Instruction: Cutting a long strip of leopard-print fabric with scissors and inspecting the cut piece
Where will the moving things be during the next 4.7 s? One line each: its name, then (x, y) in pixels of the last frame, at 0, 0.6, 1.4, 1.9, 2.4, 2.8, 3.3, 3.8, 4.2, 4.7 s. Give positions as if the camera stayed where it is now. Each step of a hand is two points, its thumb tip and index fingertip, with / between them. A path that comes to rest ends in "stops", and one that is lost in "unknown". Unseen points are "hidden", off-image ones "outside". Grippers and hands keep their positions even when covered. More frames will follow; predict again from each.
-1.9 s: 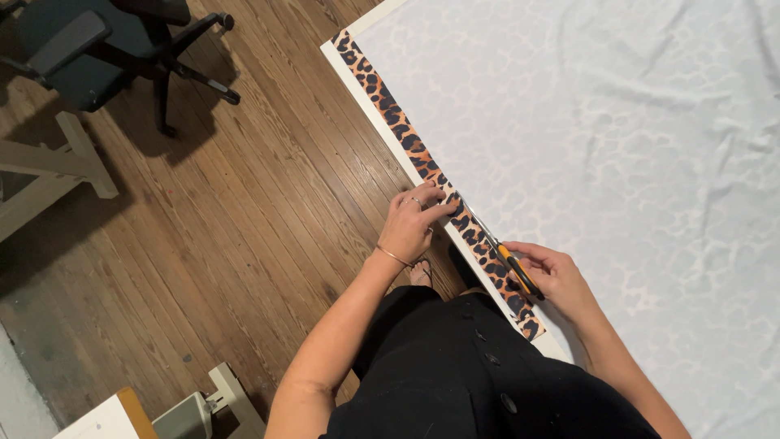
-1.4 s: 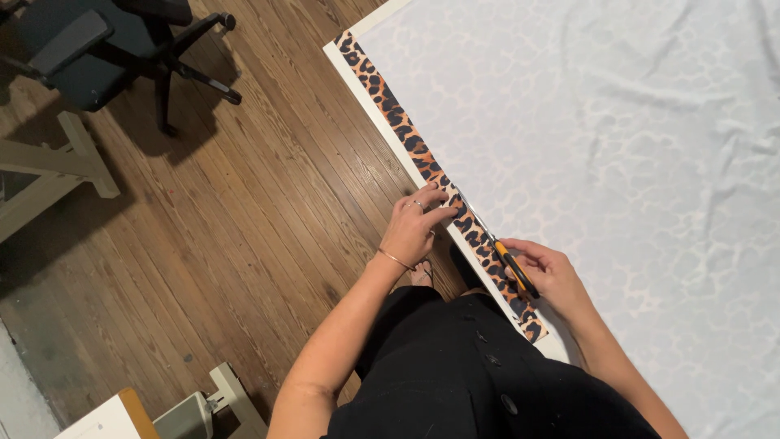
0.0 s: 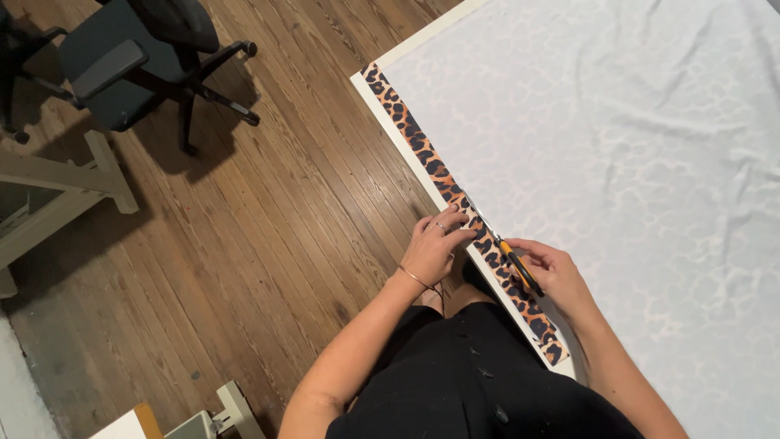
orange-handled scissors: (503, 245) (496, 237) (480, 217) (478, 211) (470, 200) (469, 198) (463, 185) (457, 176) (451, 164) (455, 169)
leopard-print fabric strip: (464, 211) (465, 213) (454, 205) (453, 200) (451, 195) (446, 188) (445, 186) (442, 179) (438, 174) (436, 170)
left hand: (447, 254)/(473, 236) (447, 246)/(474, 236) (413, 189)/(428, 170) stops
right hand: (508, 268)/(505, 242) (502, 261)/(500, 235) (485, 240)/(483, 217) (481, 229)/(479, 207) (473, 218)/(471, 197) (473, 217)/(471, 196) (466, 204)/(466, 184) (460, 193)/(459, 174) (452, 182)/(453, 163) (460, 189)/(457, 174)

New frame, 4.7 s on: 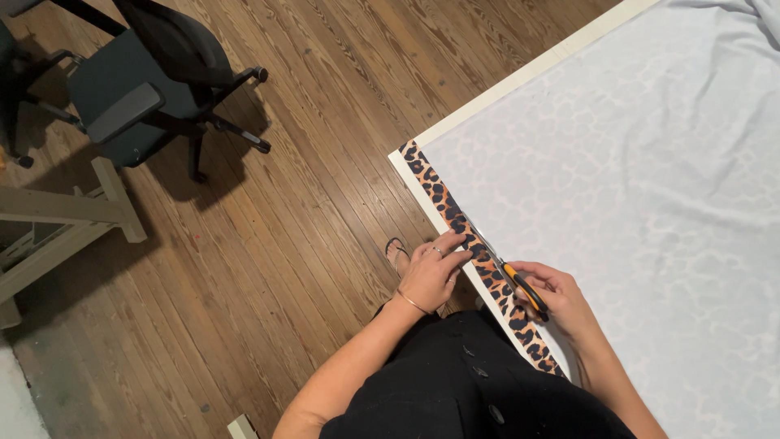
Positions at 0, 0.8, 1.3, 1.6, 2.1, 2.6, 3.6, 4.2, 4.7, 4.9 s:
orange-handled scissors: (507, 268) (492, 252) (488, 248) (485, 244) (481, 236) (478, 234) (471, 224) (474, 221) (514, 266) (520, 270)
leopard-print fabric strip: (481, 259) (479, 255) (476, 254) (474, 252) stops
left hand: (457, 274)/(469, 257) (456, 273)/(470, 257) (432, 228)/(441, 210) (430, 230)/(440, 211) (428, 233)/(441, 212) (427, 232)/(443, 211) (426, 237)/(444, 213) (427, 235)/(444, 214) (419, 227)/(440, 210) (420, 227)/(442, 210)
right hand: (515, 294)/(508, 270) (496, 275)/(494, 249) (495, 269)/(493, 247) (489, 265)/(486, 241) (486, 259)/(483, 237) (486, 257)/(483, 235) (477, 248)/(476, 226) (478, 242)/(475, 224) (528, 288)/(515, 266) (534, 293)/(521, 271)

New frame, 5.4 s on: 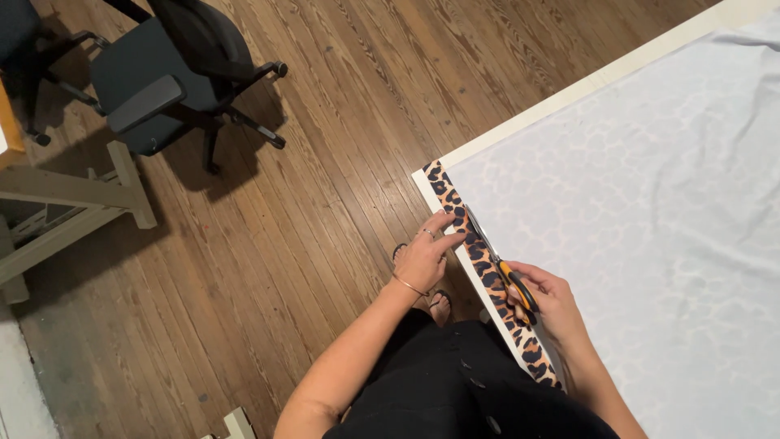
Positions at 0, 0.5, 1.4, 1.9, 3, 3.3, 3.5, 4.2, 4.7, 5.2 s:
orange-handled scissors: (502, 265) (495, 253) (493, 248) (599, 228) (730, 344) outside stops
leopard-print fabric strip: (490, 276) (487, 271) (485, 271) (492, 278) (353, 317) (405, 345) (515, 437) outside outside outside
left hand: (441, 255)/(465, 237) (440, 256)/(464, 239) (439, 255)/(464, 239) (427, 237)/(452, 220) (200, 240)/(195, 246) (456, 394)/(476, 392) outside outside outside outside
right hand: (508, 289)/(505, 266) (500, 274)/(498, 252) (502, 263)/(497, 247) (577, 252)/(601, 219) (722, 372)/(708, 378) (656, 405)/(657, 382) outside outside outside outside

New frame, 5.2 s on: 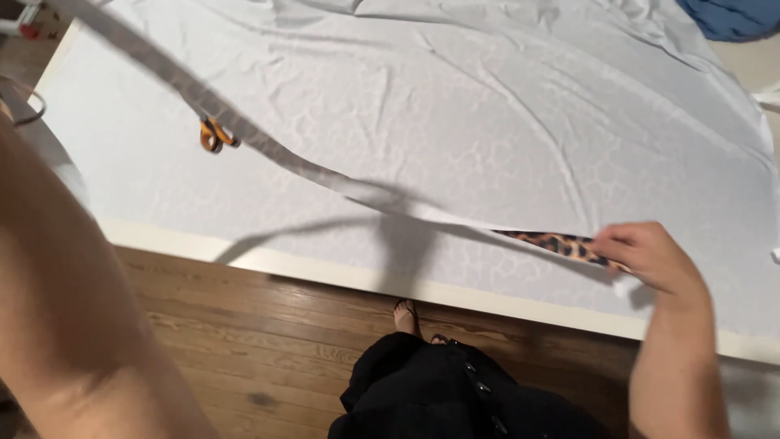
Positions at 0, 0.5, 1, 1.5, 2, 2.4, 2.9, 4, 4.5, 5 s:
leopard-print fabric strip: (347, 187) (372, 133) (360, 127) (341, 121) (353, 121) (350, 103) (349, 99) (351, 108) (353, 112) (356, 113)
left hand: (52, 137)/(79, 116) (478, 192)/(496, 159) (448, 186)/(450, 190) (431, 152)/(433, 162) (456, 166)/(460, 175) (466, 169)/(495, 171) (486, 182)/(496, 193) (480, 200)/(507, 200) (473, 201)/(495, 202) (444, 187)/(434, 189)
right hand: (591, 245)/(593, 258) (526, 214)/(513, 213) (566, 203)/(515, 196) (563, 221)/(495, 226) (556, 122)/(524, 146) (596, 53)/(572, 103) (609, 49)/(582, 104) (564, 131)/(553, 158) (548, 149)/(538, 173) (563, 135)/(556, 152)

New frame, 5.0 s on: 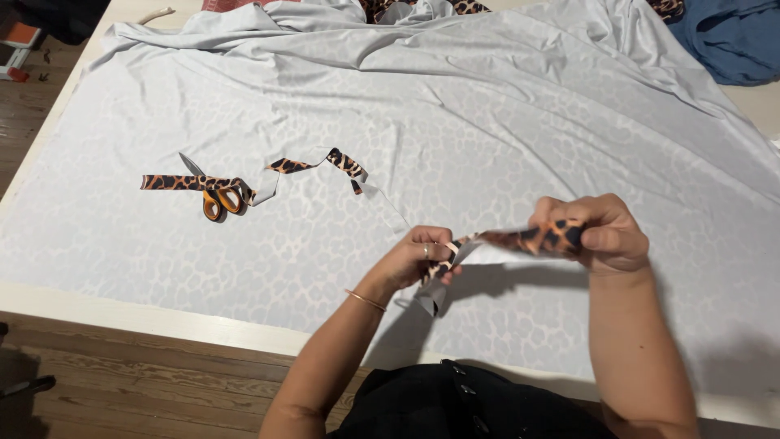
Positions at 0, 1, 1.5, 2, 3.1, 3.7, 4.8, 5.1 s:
leopard-print fabric strip: (366, 183) (366, 188) (368, 185) (369, 192) (413, 208) (456, 228) (426, 254) (426, 256)
left hand: (451, 256)/(441, 258) (476, 256)/(475, 265) (489, 242)/(477, 250) (459, 247)/(457, 246) (527, 283)/(527, 286) (606, 292)/(604, 299) (560, 284)/(560, 270) (550, 282)/(547, 270)
right hand: (585, 240)/(575, 253) (607, 192)/(596, 201) (615, 197)/(602, 199) (655, 222)/(636, 234) (716, 275)/(702, 278) outside/(775, 296) (676, 290)/(686, 277) (595, 295)/(583, 289)

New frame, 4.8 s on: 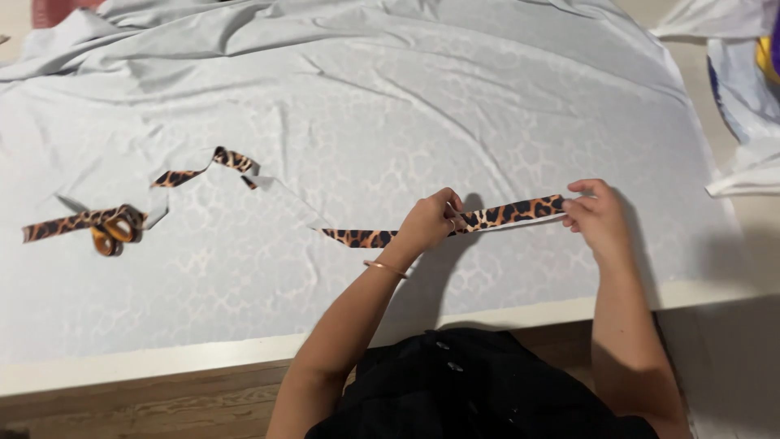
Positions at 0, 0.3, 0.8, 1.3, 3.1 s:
leopard-print fabric strip: (327, 233) (330, 234) (364, 239) (350, 240) (279, 227)
left hand: (462, 227)/(459, 213) (464, 226)/(460, 215) (351, 245)/(350, 242) (340, 244)/(339, 242) (404, 234)/(404, 235)
right hand: (568, 205)/(575, 189) (495, 230)/(482, 227) (482, 243)/(466, 233) (481, 241)/(463, 232) (399, 235)/(391, 239)

